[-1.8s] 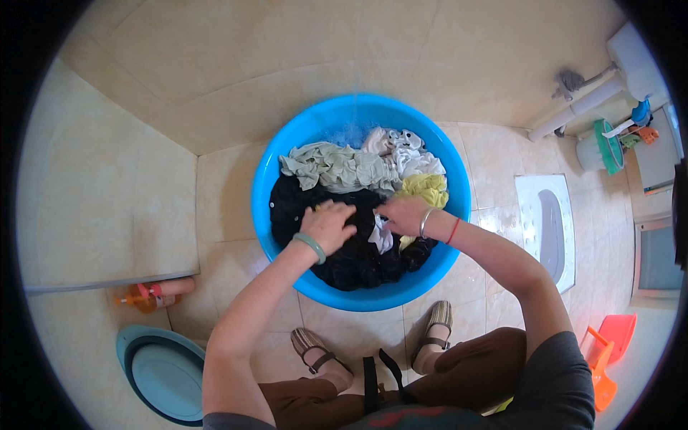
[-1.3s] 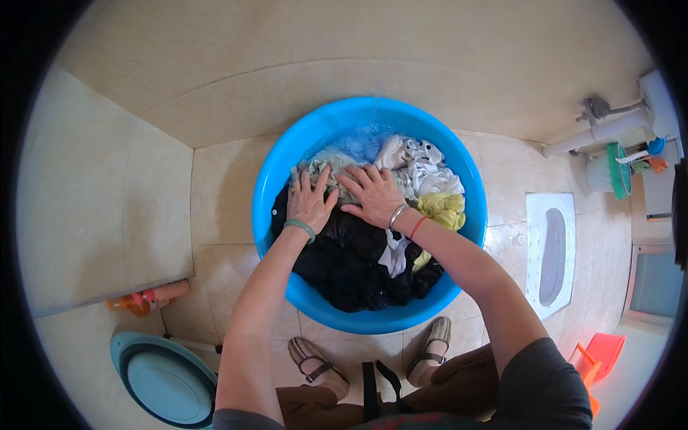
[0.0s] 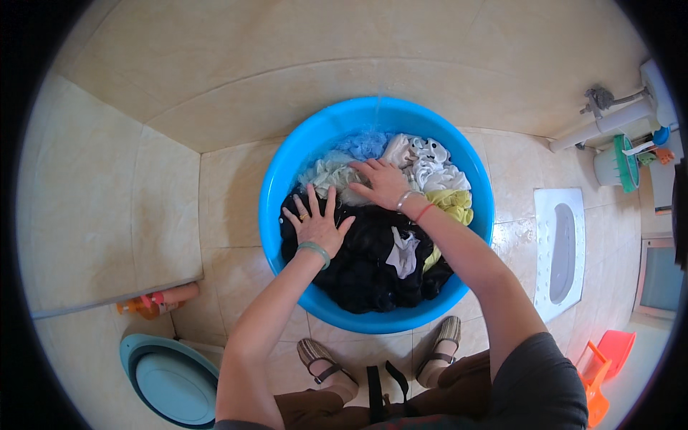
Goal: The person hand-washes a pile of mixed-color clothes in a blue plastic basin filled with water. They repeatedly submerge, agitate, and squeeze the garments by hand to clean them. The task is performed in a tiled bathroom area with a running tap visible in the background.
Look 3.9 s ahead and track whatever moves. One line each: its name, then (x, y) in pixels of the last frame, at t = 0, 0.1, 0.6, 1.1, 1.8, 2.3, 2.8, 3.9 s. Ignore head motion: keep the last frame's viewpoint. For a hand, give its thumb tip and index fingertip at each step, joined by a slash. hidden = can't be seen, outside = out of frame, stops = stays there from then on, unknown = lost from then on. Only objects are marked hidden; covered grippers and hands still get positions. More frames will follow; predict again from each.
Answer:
pale green garment: (337, 177) (354, 179) stops
black clothing: (355, 258) (353, 259) (355, 258) (351, 252) (345, 245) stops
pale pink garment: (396, 150) (396, 150) (405, 161) (404, 155) stops
yellow garment: (450, 207) (450, 207) (450, 207) (440, 236) (437, 234) stops
right hand: (354, 185)/(354, 167) (364, 186)/(363, 160) (382, 179)/(391, 164) (416, 210)/(421, 173) (415, 215)/(422, 180) stops

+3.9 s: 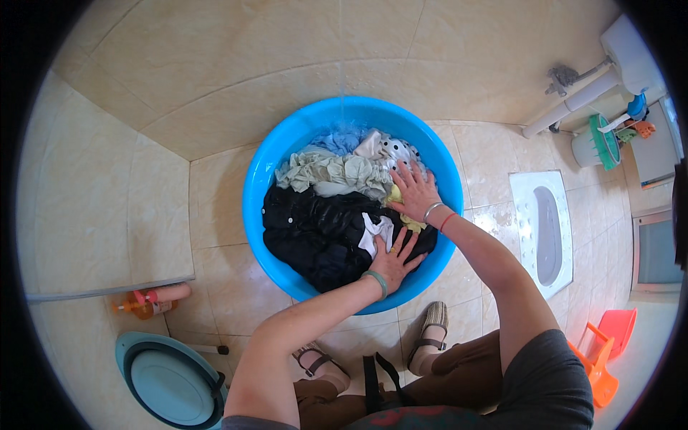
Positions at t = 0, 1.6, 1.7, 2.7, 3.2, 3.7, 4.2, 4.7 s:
pale pink garment: (369, 144) (369, 144) (369, 144) (369, 144) (371, 152) (382, 165) (373, 146) (354, 145)
white polka-dot garment: (400, 155) hidden hidden (392, 151) (411, 173) (421, 184) (401, 158) (401, 158)
left hand: (406, 267)/(424, 253) (410, 271)/(424, 253) (409, 269)/(424, 253) (405, 261)/(411, 246) (374, 246)/(375, 216) (377, 243)/(379, 215) (376, 238)/(377, 211) (369, 227)/(369, 212)

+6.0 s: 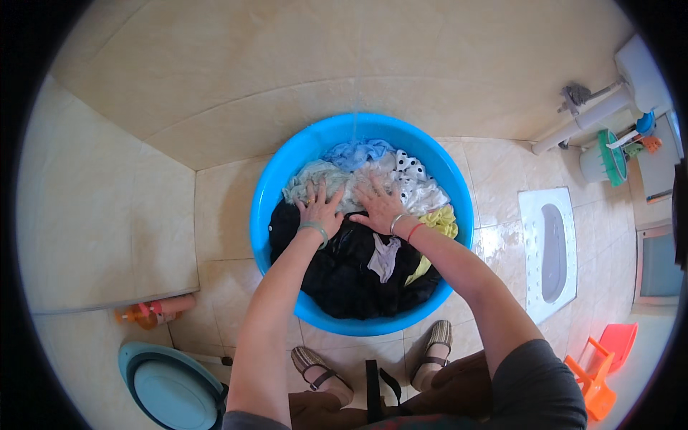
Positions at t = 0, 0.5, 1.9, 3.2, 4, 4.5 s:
black clothing: (344, 266) (345, 264) (341, 262) hidden (336, 251) (328, 256)
yellow garment: (439, 226) (439, 226) (439, 226) (439, 226) (420, 251) (425, 240)
left hand: (342, 211)/(341, 185) (341, 233)/(328, 207) (333, 188)/(323, 163) unknown
right hand: (352, 218)/(357, 188) (360, 259)/(360, 220) (342, 198)/(344, 167) (355, 187)/(355, 167) (399, 227)/(408, 198) (344, 289)/(331, 256)

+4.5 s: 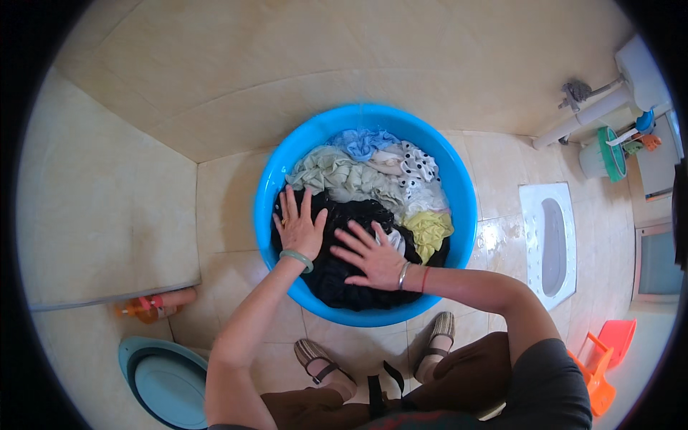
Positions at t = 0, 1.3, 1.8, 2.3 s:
black clothing: (333, 247) (349, 258) stops
left hand: (324, 212)/(308, 190) (332, 92)/(346, 92) outside (289, 23)/(328, 17)
right hand: (348, 281)/(335, 248) (438, 80)/(398, 76) outside (496, 29)/(431, 3)

